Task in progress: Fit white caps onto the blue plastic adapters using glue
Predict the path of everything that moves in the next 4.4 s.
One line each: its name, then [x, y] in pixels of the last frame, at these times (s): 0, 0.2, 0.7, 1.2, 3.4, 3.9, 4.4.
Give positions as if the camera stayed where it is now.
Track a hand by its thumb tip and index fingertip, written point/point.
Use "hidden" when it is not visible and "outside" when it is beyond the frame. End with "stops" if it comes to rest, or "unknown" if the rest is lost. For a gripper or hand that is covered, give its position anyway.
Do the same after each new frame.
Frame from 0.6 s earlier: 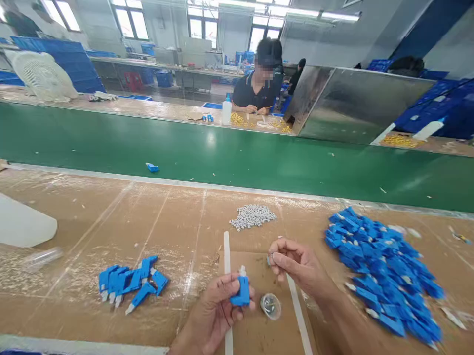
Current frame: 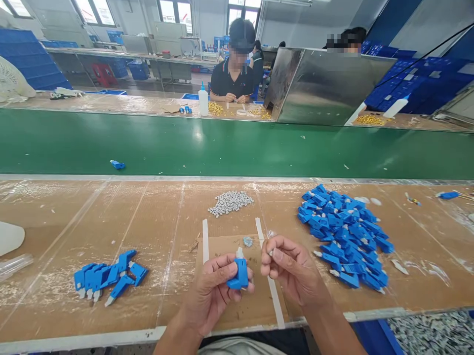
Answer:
blue plastic adapter: [239, 273] [242, 274] [252, 276] [253, 278] [189, 165] stops
blue plastic adapter: hidden hidden hidden hidden [294, 205] [228, 245] [216, 260]
small white cap: [270, 252] [275, 253] [255, 265] [250, 266] hidden hidden hidden
left hand: [238, 265]/[245, 264] [243, 265]/[250, 267] [245, 268]/[250, 261] [246, 267]/[249, 260] [296, 212]/[295, 198] [239, 244]/[235, 247] [215, 248]/[218, 257]
right hand: [273, 251]/[269, 255] [276, 252]/[274, 253] [257, 266]/[254, 270] [252, 266]/[253, 274] unknown

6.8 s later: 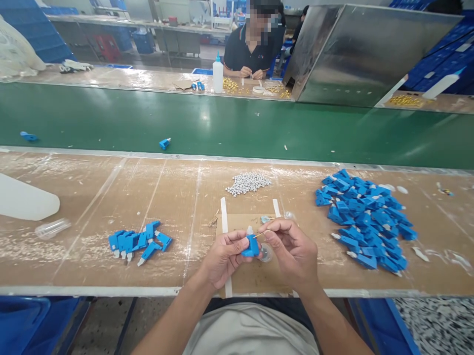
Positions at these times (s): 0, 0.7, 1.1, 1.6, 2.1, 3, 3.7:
blue plastic adapter: [251, 245] [248, 244] [242, 242] [241, 242] [240, 241] [241, 239] [260, 243]
thin wooden glue stick: [261, 234] [271, 243] hidden hidden hidden hidden hidden
small white cap: hidden hidden hidden hidden hidden [249, 200] [276, 229]
left hand: [251, 240]/[257, 240] [246, 240]/[251, 237] [240, 235]/[241, 233] [237, 233]/[237, 233] [237, 233]/[239, 232] [235, 229]/[239, 228] [269, 232]/[270, 228]
right hand: [268, 232]/[267, 233] [275, 239]/[273, 242] [265, 209]/[265, 210] [252, 189]/[247, 195] [246, 194]/[243, 198] [248, 199]/[246, 201] [281, 231]/[275, 234]

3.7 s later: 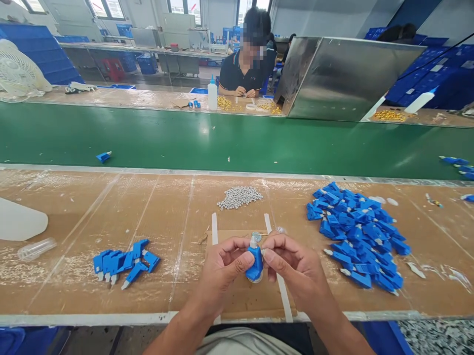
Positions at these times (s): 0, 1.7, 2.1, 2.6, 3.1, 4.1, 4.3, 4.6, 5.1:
blue plastic adapter: [254, 261] [203, 155] stops
blue plastic adapter: hidden hidden hidden [269, 213] [233, 241] [256, 268] [256, 268] [255, 269] [235, 254]
thin wooden glue stick: hidden hidden hidden hidden [258, 264] [268, 254] [268, 255] [267, 257] [266, 259]
left hand: [254, 254]/[257, 248] [287, 153]/[284, 150] [325, 218]/[326, 211] [269, 217]/[269, 214] [232, 242]/[234, 235] [257, 262]/[261, 269] [256, 261]/[261, 271] [255, 263]/[263, 270] [236, 249]/[242, 252]
right hand: [266, 253]/[261, 255] [328, 265]/[321, 278] [335, 263]/[329, 276] [279, 262]/[275, 260] [258, 264]/[255, 268] [279, 249]/[273, 250] [278, 258]/[273, 256] [279, 261]/[272, 263] [275, 256]/[271, 258]

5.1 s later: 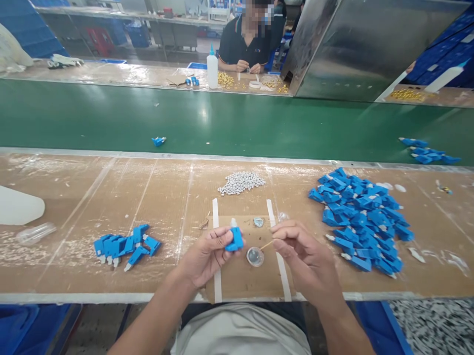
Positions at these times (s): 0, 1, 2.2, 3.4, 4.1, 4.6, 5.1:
blue plastic adapter: [235, 239] [220, 237] [219, 236] [244, 236] [256, 219] [201, 157] [186, 142]
small white cap: hidden hidden [244, 185] [251, 226] hidden hidden hidden
left hand: [236, 234]/[242, 237] [220, 229]/[224, 236] [219, 231]/[224, 234] [246, 229]/[254, 228] [262, 211]/[262, 222] [264, 135]/[261, 129] [313, 193]/[312, 191]
right hand: [277, 241]/[273, 244] [255, 185]/[252, 190] [244, 186]/[248, 190] [252, 227]/[252, 235] [271, 215]/[275, 221] [344, 254]/[334, 266] [353, 253]/[342, 265]

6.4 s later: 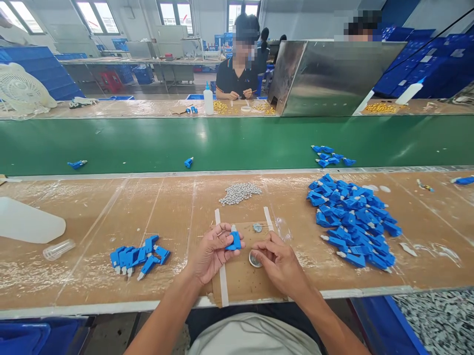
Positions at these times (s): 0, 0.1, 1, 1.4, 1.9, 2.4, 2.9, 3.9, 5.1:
blue plastic adapter: [233, 240] [233, 239] [253, 255] [251, 256] [246, 254] [230, 249] [224, 249] [246, 241] [244, 260]
thin wooden glue stick: [255, 250] [256, 251] [266, 244] [262, 248] [264, 247] hidden hidden hidden hidden
small white cap: hidden hidden hidden hidden hidden hidden hidden [256, 233] [259, 254]
left hand: [235, 238]/[231, 229] [234, 238]/[234, 227] [254, 251]/[263, 255] [253, 252]/[260, 257] [248, 251]/[258, 253] [231, 248]/[238, 244] [228, 246]/[235, 247] [248, 237]/[254, 234] [254, 247]/[256, 261]
right hand: [254, 251]/[251, 252] [257, 252]/[254, 254] [277, 244]/[272, 242] [274, 250]/[268, 249] [276, 246]/[272, 247] [261, 216]/[261, 218] [248, 198]/[245, 203] [259, 231]/[256, 239] [260, 254]/[267, 256]

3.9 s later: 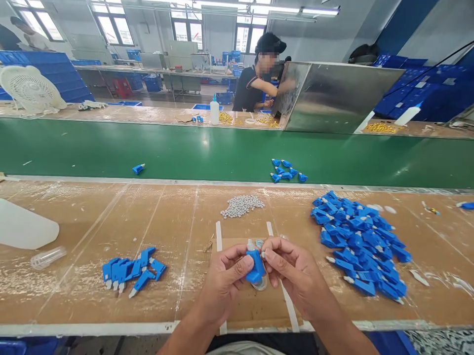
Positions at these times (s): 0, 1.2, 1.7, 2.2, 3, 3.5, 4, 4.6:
blue plastic adapter: [254, 265] [252, 288] [234, 215] [188, 155] stops
bunch of blue adapters: [287, 172] [287, 172] [287, 172] [287, 172] [253, 150] [301, 156] [375, 189] hidden
small white cap: [263, 254] [266, 278] hidden hidden hidden hidden hidden hidden
left hand: [254, 259]/[260, 254] [260, 270]/[262, 285] [237, 208]/[236, 216] [235, 172]/[232, 166] [244, 172]/[250, 160] [280, 181]/[286, 167] [331, 209]/[339, 188] [326, 221]/[314, 219]
right hand: [266, 253]/[262, 261] [267, 278]/[275, 282] [272, 243]/[278, 248] unknown

